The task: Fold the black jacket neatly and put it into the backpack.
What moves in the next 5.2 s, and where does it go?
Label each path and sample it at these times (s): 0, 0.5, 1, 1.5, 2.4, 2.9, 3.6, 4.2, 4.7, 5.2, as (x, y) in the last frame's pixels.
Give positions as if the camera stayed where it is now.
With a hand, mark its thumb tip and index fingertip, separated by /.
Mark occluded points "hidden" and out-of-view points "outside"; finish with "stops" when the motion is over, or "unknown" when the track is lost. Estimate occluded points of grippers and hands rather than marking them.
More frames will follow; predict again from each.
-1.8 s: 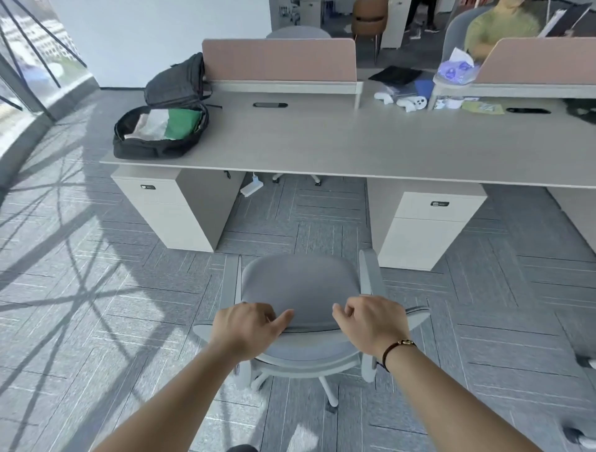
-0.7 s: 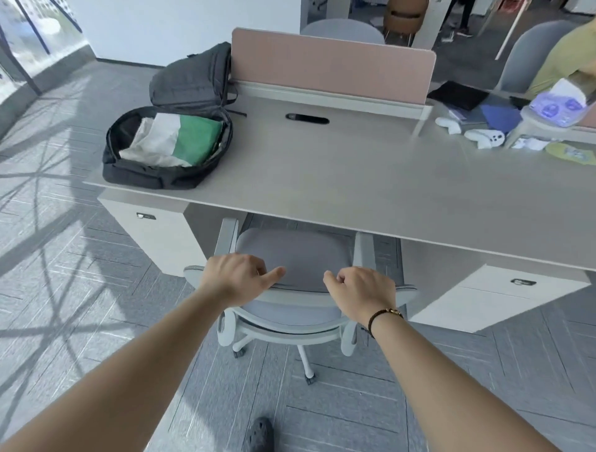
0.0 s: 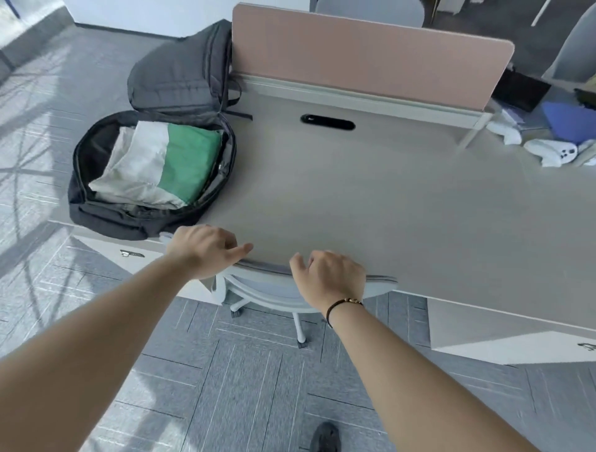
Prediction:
gray mesh-back office chair: (270, 284) (268, 290) (226, 293) (226, 293) hidden hidden hidden hidden hidden hidden
left hand: (252, 243)/(225, 257) (251, 239)/(238, 251) (362, 367)/(376, 326) outside unknown
right hand: (302, 255)/(317, 275) (330, 259)/(338, 295) (376, 416)/(398, 390) outside unknown

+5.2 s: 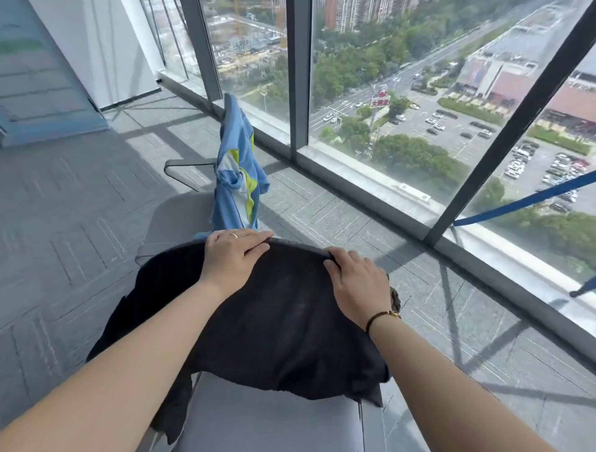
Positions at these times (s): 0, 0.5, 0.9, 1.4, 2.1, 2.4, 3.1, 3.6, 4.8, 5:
black jacket: (275, 322) (261, 317) (269, 315) (261, 323) (262, 335) (279, 333) outside outside hidden hidden
gray office chair with loop armrests: (275, 410) (262, 419) (262, 419) (262, 419) (262, 419) (262, 419) (262, 419) hidden hidden hidden
left hand: (266, 241)/(270, 231) (233, 273)/(240, 268) (248, 317)/(254, 314) (225, 259)/(229, 244) (199, 335)/(212, 316) (237, 304)/(274, 281) unknown
right hand: (330, 258)/(327, 249) (309, 264)/(297, 262) (314, 321)/(317, 329) (263, 275)/(258, 269) (271, 284)/(256, 288) (336, 349)/(301, 344) unknown

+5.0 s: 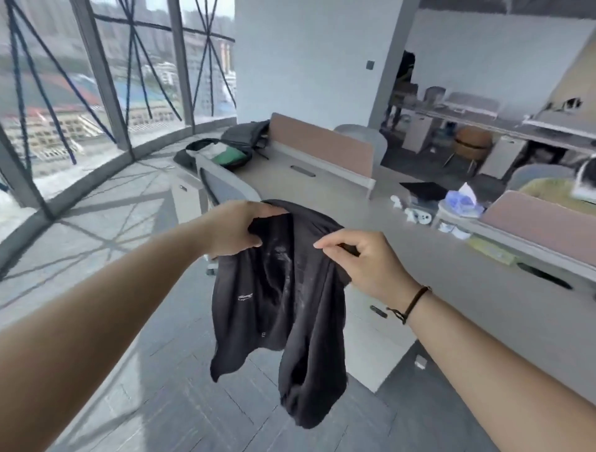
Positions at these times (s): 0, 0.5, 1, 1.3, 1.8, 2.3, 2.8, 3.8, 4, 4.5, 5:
black jacket: (281, 303) (343, 292) (362, 246) (373, 225) (373, 201) (380, 211) (370, 232) (371, 236) (373, 238) (376, 235) (384, 243)
left hand: (254, 241)/(285, 209) (322, 235)/(355, 217) (342, 203)/(366, 203) (353, 198)/(379, 194) (359, 177)/(381, 183) (378, 192)/(391, 188) (351, 229)/(346, 230) (347, 220)/(348, 213) (347, 220)/(346, 212) (369, 232)/(369, 225) (385, 255)/(385, 245)
right hand: (327, 248)/(315, 247) (384, 249)/(378, 245) (405, 230)/(389, 225) (412, 218)/(399, 212) (412, 196)/(403, 194) (413, 197)/(417, 190) (370, 242)/(386, 245) (408, 249)/(416, 251) (416, 251)/(424, 253) (392, 254)/(404, 250) (432, 270)/(444, 272)

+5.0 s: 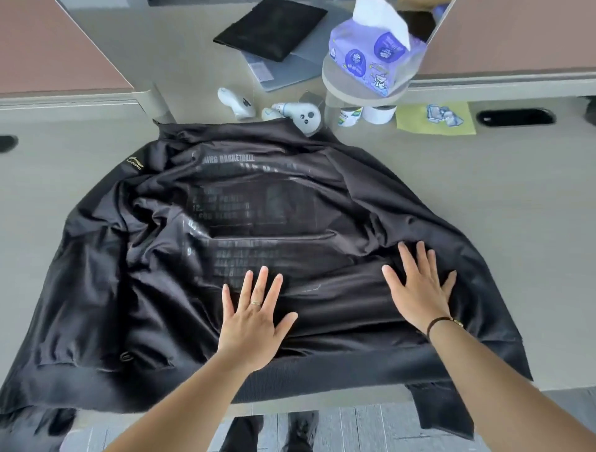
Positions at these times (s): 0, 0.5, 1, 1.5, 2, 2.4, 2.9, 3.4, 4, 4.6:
black jacket: (270, 266) (275, 265) (244, 269) (188, 265) (194, 270) (196, 268) (176, 271) (166, 268) (163, 283) (277, 274)
left hand: (292, 311)/(276, 273) (271, 335)/(260, 292) (22, 350)/outside (21, 360)/(20, 350) (2, 365)/(14, 372) (9, 373)/(16, 364) (16, 383)/outside (4, 405)/(8, 402) (78, 376)/(44, 351) (196, 415)/(200, 364)
right hand: (387, 267)/(402, 245) (317, 312)/(336, 276) (114, 342)/(119, 294) (54, 362)/(60, 317) (50, 360)/(71, 332) (62, 368)/(80, 336) (56, 370)/(78, 337) (47, 380)/(74, 341) (76, 280)/(95, 298) (281, 345)/(291, 354)

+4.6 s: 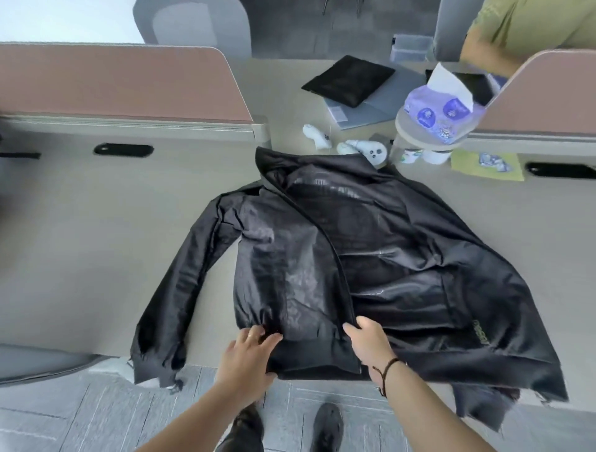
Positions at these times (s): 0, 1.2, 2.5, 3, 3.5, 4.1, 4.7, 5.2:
black jacket: (349, 270) (341, 277) (227, 190) (225, 192) (254, 204) (312, 217) (320, 240) (311, 257)
left hand: (277, 369)/(280, 332) (208, 295)/(195, 279) (78, 234)/(96, 215) (121, 194)/(105, 181) (199, 197)/(192, 182) (280, 190)/(268, 166) (253, 218)/(242, 195) (261, 307)/(260, 285)
right hand: (347, 327)/(357, 333) (297, 295)/(299, 283) (172, 213)/(178, 203) (166, 200)/(176, 183) (234, 194)/(241, 185) (312, 190)/(333, 176) (302, 268)/(316, 252) (313, 300)/(324, 269)

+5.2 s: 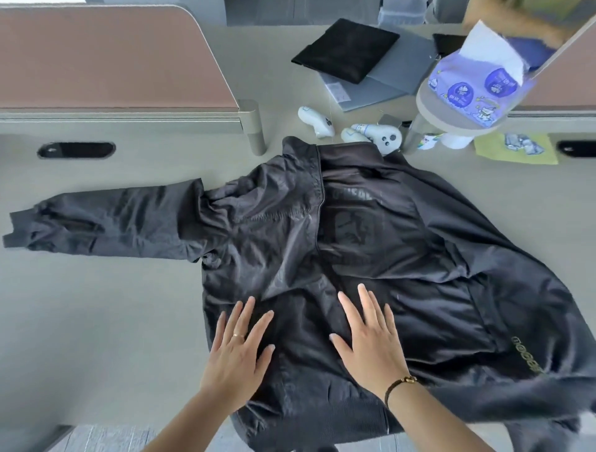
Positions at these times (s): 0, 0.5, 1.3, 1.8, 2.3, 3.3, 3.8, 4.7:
black jacket: (331, 284) (333, 315) (323, 348) (328, 348) (351, 374) (445, 362) (371, 323) (340, 319)
left hand: (271, 346)/(266, 315) (250, 420)/(238, 383) (194, 436)/(212, 399) (263, 442)/(253, 391) outside/(391, 409) (522, 425)/(508, 371) (443, 415)/(412, 376) (314, 417)/(298, 386)
right hand: (333, 332)/(344, 292) (360, 391)/(358, 364) (327, 450)/(328, 418) outside/(356, 412) outside/(538, 435) outside (479, 399)/(464, 368) (432, 386)/(435, 344)

